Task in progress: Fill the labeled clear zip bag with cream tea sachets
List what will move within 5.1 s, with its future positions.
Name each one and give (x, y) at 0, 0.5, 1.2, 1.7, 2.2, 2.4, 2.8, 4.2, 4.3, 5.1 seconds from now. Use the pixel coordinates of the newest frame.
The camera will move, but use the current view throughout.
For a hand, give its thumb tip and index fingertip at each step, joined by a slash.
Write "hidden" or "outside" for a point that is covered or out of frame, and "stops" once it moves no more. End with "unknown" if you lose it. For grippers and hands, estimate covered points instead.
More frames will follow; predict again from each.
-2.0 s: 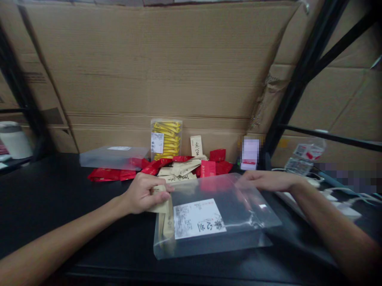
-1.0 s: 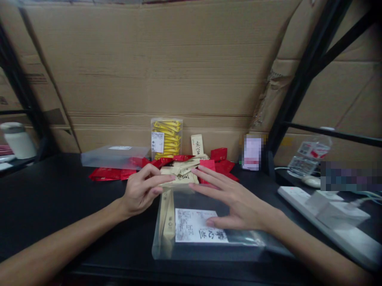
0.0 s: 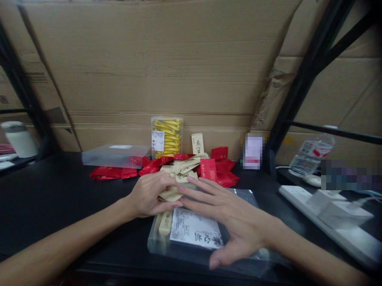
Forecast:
cream tea sachet: (170, 194) (171, 194) (198, 177) (226, 170) (252, 172) (252, 173) (245, 181) (209, 198) (206, 199) (200, 199)
left hand: (181, 207)/(177, 189) (182, 207)/(180, 191) (166, 182)/(168, 170) (174, 194)/(182, 187) (173, 191)/(179, 188) (172, 190)/(177, 189) (170, 186)/(171, 191) (168, 182)/(161, 191) stops

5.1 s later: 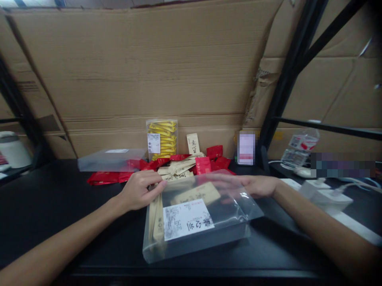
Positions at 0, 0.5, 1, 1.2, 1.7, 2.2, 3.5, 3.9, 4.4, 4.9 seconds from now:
cream tea sachet: (196, 197) (190, 204) (191, 191) (190, 194) (184, 203) (178, 201) hidden (172, 200) stops
left hand: (165, 183)/(159, 192) (166, 183)/(163, 192) (166, 183)/(163, 191) (166, 183)/(163, 191) (166, 183)/(161, 192) (166, 183)/(164, 191) (164, 182)/(163, 189) (164, 183)/(163, 187) (153, 173)/(150, 179) (144, 171)/(138, 175)
right hand: (235, 198)/(205, 178) (213, 219)/(191, 199) (202, 199)/(208, 204) (203, 204)/(218, 202) (203, 231)/(193, 212) (201, 238)/(195, 223) unknown

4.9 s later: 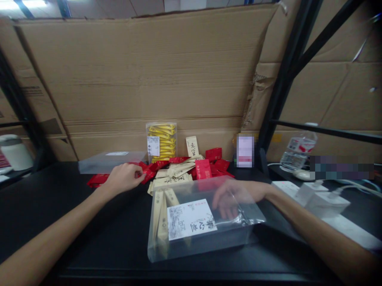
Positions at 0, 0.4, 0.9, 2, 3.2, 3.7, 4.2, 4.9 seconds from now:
cream tea sachet: (171, 182) (171, 182) (171, 182) (168, 182) (181, 177) (191, 179) (244, 173) (228, 185)
left hand: (145, 174)/(139, 178) (142, 171)/(138, 173) (146, 177)/(141, 178) (153, 188)/(160, 176) (163, 190)/(166, 168) (168, 193)/(169, 164) (168, 191)/(170, 191) (165, 188)/(159, 193)
right hand: (223, 208)/(216, 212) (230, 173)/(231, 179) (222, 171)/(222, 178) (211, 194)/(210, 184) (209, 183)/(202, 162) (211, 174)/(208, 176) (241, 152)/(243, 157) (226, 164)/(227, 171)

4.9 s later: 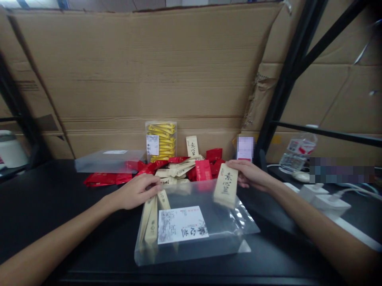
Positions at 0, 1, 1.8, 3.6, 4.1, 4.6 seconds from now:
labeled clear plastic bag: (193, 222) (194, 219) (196, 220) (202, 224) (193, 221) (194, 223)
cream tea sachet: (226, 186) (211, 205) (191, 200) (170, 203) (164, 203) (164, 203)
cream tea sachet: hidden hidden hidden (155, 183) (177, 172) (178, 190)
left hand: (162, 187)/(156, 193) (161, 186)/(154, 192) (163, 186)/(155, 194) (153, 187)/(157, 179) (165, 183)/(169, 174) (172, 198)/(176, 186)
right hand: (225, 164)/(226, 171) (220, 193)/(211, 196) (196, 204)/(189, 195) (200, 242)/(185, 226) (203, 249)/(179, 207) (227, 179)/(230, 186)

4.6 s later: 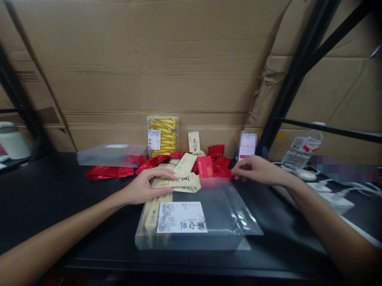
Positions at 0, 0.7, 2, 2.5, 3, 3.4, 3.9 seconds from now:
cream tea sachet: (178, 184) (188, 178) (214, 189) (194, 189) (203, 207) (192, 202) (177, 195)
left hand: (172, 191)/(176, 180) (171, 186)/(176, 181) (164, 181)/(170, 183) stops
right hand: (228, 175)/(231, 182) (210, 181)/(205, 173) (236, 188)/(237, 186) (209, 180)/(207, 185) (208, 181)/(211, 189) (203, 183)/(190, 179) (202, 210)/(182, 188)

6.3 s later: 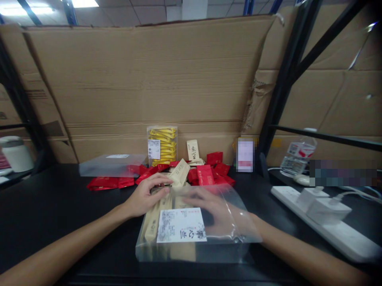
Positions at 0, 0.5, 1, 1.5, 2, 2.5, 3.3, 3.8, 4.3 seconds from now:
cream tea sachet: (184, 218) (184, 219) (185, 219) (186, 219) (186, 219) (174, 211) (186, 221) stops
cream tea sachet: (180, 173) (178, 173) (178, 174) (178, 173) (178, 173) (178, 174) (179, 168) (194, 176) (195, 182)
left hand: (169, 189)/(175, 185) (168, 188)/(174, 182) (168, 189)/(175, 184) (169, 188)/(175, 183) (169, 189)/(175, 183) (169, 188)/(175, 182) (169, 190)/(175, 182) (170, 194)/(177, 192) (169, 194)/(176, 191)
right hand: (196, 236)/(179, 203) (196, 226)/(181, 193) unknown

